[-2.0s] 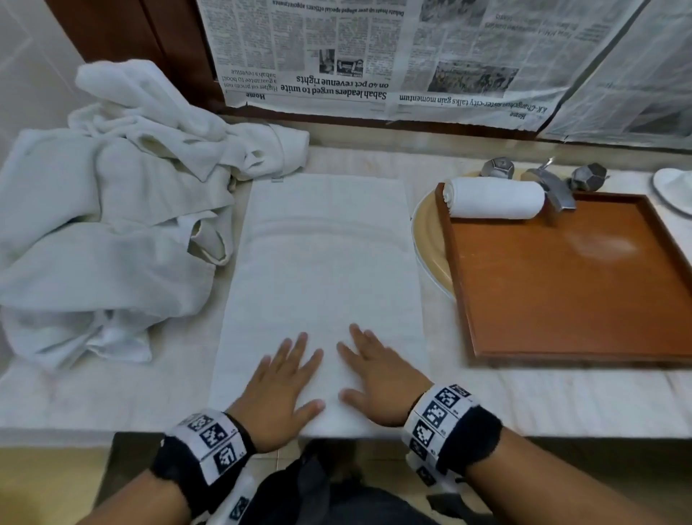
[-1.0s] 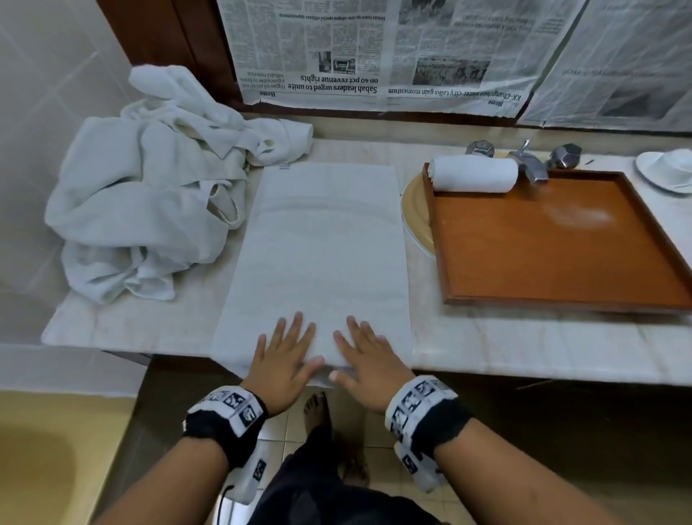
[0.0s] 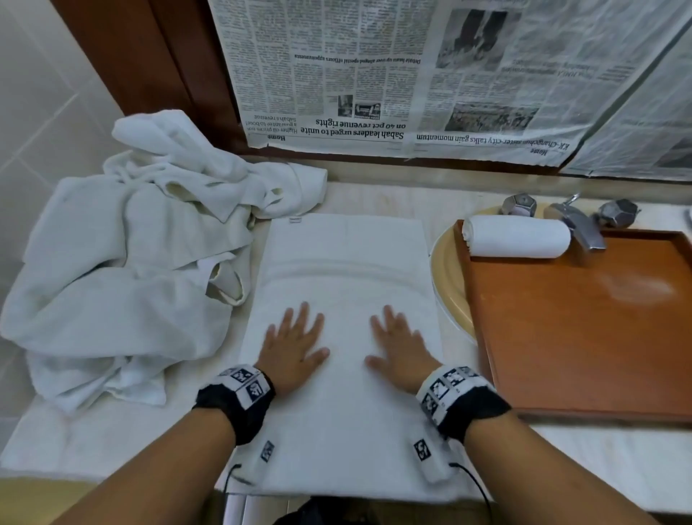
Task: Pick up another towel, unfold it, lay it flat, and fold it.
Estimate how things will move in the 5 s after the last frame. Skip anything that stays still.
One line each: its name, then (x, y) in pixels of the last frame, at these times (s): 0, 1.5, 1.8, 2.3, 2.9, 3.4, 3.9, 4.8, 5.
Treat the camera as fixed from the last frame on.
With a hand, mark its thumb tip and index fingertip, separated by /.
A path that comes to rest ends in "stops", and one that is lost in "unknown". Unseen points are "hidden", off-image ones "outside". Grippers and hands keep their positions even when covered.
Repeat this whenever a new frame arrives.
white hand towel: (346, 341) (335, 348) (341, 358) (348, 411) (343, 398) (340, 399) (306, 419) (308, 413) (311, 412)
left hand: (334, 347)/(317, 315) (271, 368)/(272, 332) (227, 439)/(210, 408) (269, 495)/(265, 447) (281, 407)/(279, 367) (298, 386)/(297, 347) (309, 383)/(289, 389) (282, 380)/(306, 352) (285, 387)/(290, 388)
right hand: (367, 358)/(375, 316) (385, 386)/(390, 338) (417, 449)/(425, 396) (432, 484)/(452, 443) (418, 412)/(438, 408) (402, 348)/(425, 324) (304, 336)/(281, 316) (279, 307)/(287, 301) (285, 312)/(289, 308)

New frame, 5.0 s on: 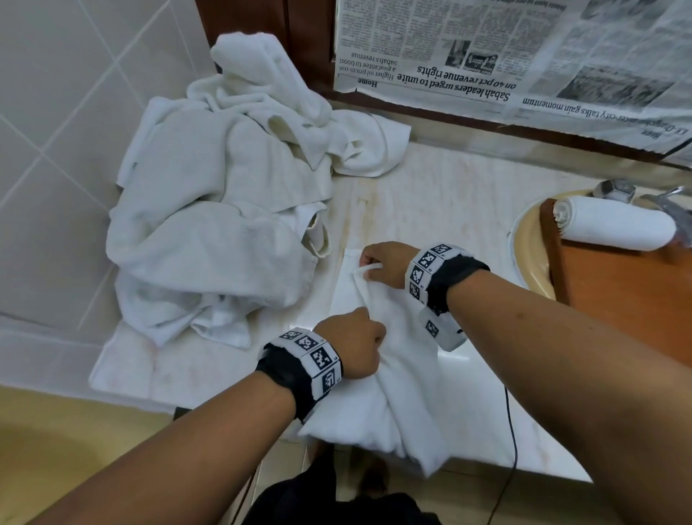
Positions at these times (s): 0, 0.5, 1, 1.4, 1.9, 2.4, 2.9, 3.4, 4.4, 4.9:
white hand towel: (391, 373) (369, 366) (359, 376) (351, 355) (364, 359) (386, 344) (396, 323) (427, 319) (451, 319) (454, 349)
left hand: (372, 347)/(374, 348) (434, 443)/(403, 441) (312, 445)/(294, 469) (277, 406)/(278, 385) (314, 416)/(312, 403) (359, 368)/(378, 337) (387, 258)/(416, 242) (377, 351)/(397, 321) (420, 503)/(409, 396) (386, 472)/(402, 424)
right hand: (365, 272)/(366, 268) (368, 279)/(368, 276) (369, 263)/(371, 251) (368, 252)/(370, 242) (359, 255)/(363, 245) (435, 284)/(441, 258) (410, 351)/(420, 304) (440, 248)/(448, 224) (431, 491)/(452, 379) (492, 490)/(454, 421)

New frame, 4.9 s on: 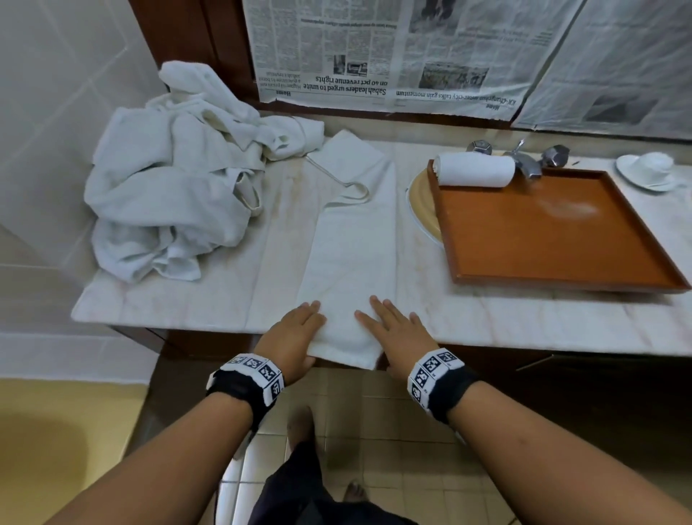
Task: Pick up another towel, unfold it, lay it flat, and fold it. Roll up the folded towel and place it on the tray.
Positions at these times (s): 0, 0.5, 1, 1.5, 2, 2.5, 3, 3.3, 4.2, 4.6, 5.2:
white hand towel: (353, 254) (354, 248) (355, 245) (351, 252) (351, 246) (335, 264) (339, 226) (341, 226) (345, 225) (343, 215) (334, 252)
left hand: (312, 356)/(323, 319) (308, 364)/(323, 315) (331, 353)/(328, 316) (305, 324)/(305, 310) (310, 321)/(317, 322) (313, 272)/(317, 280) (322, 196)/(332, 205) (333, 184)/(330, 195) (324, 188)/(317, 185) (333, 209)/(332, 192) (315, 352)/(322, 305)
right hand: (397, 360)/(360, 308) (377, 338)/(363, 313) (373, 321)/(378, 332) (380, 354)/(365, 312) (384, 345)/(358, 304) (362, 285)/(362, 293) (366, 202)/(359, 223) (358, 193)/(372, 211) (372, 186)/(370, 186) (356, 216)/(355, 207) (348, 334)/(353, 309)

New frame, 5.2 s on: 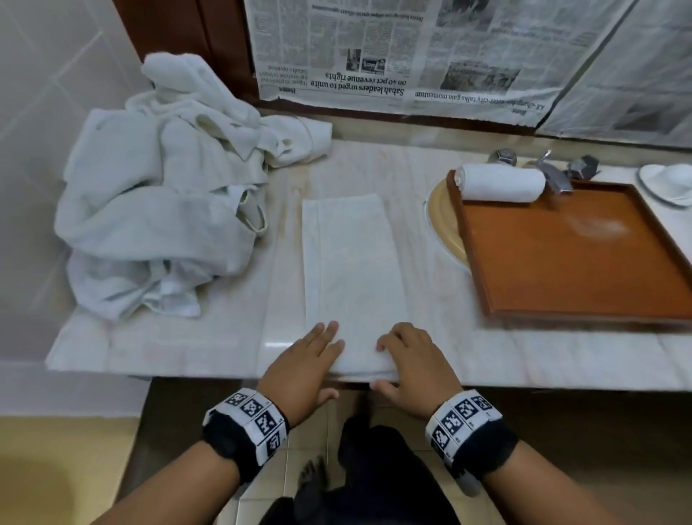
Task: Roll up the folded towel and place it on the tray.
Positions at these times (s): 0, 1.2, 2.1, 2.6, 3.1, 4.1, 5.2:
white hand towel: (354, 284) (355, 299) (352, 311) (355, 311) (354, 322) (355, 327) (351, 333)
left hand: (335, 399)/(341, 343) (319, 350)/(310, 362) (326, 354)/(321, 349) (335, 373)/(331, 341) (327, 339)/(324, 345) (343, 375)/(332, 352) (348, 375)/(331, 344)
right hand: (373, 381)/(377, 350) (389, 386)/(386, 364) (380, 379)/(377, 355) (389, 347)/(383, 346) (374, 375)/(379, 348) (375, 358)/(375, 337) (386, 374)/(376, 342)

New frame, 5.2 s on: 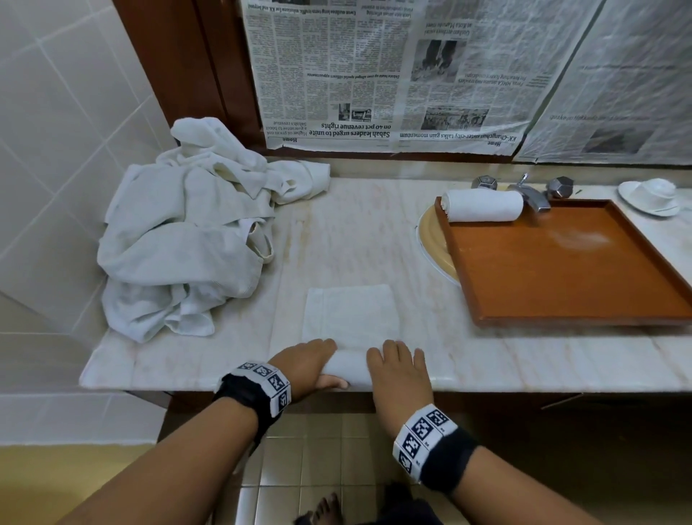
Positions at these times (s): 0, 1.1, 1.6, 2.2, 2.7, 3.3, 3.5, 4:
white hand towel: (350, 344) (354, 341) (349, 344) (348, 342) (344, 332) (366, 299) (416, 260) (541, 223)
left hand: (348, 383)/(332, 356) (352, 394)/(338, 347) (357, 375)/(341, 342) (352, 369)/(341, 335) (350, 356)/(339, 318) (384, 283)/(378, 309) (425, 241)/(406, 248) (544, 211)/(520, 203)
right hand: (384, 381)/(374, 351) (371, 367)/(370, 345) (362, 373)/(364, 338) (372, 372)/(367, 334) (362, 365)/(361, 316) (379, 334)/(385, 304) (424, 301)/(421, 273) (543, 269)/(517, 248)

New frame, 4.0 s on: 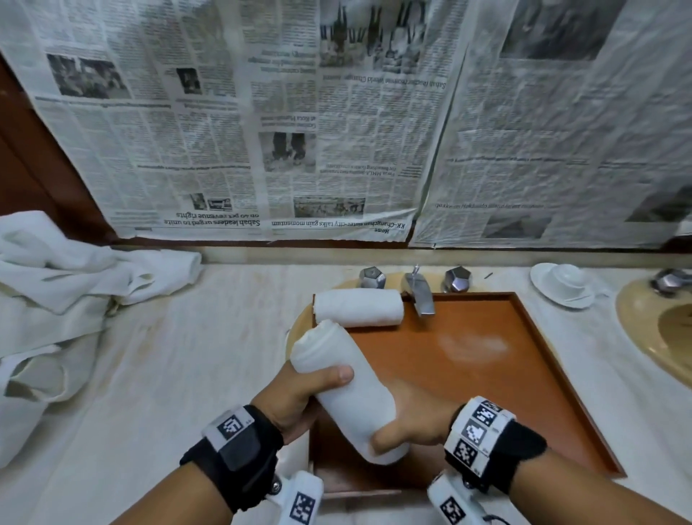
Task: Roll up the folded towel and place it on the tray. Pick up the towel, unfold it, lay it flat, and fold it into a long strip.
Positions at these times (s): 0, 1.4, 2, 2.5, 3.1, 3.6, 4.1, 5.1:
white hand towel: (348, 392) (362, 341) stops
white hand towel: (49, 260) (49, 260) (49, 260) (49, 260) (25, 247) outside outside outside
left hand: (353, 373)/(353, 341) (337, 325)/(323, 339) (296, 349)/(276, 338) (20, 357)/(4, 346) outside outside outside unknown
right hand: (367, 446)/(349, 403) (396, 323)/(400, 342) (388, 336)/(409, 331) (157, 357)/(172, 353) outside/(17, 212) outside outside unknown

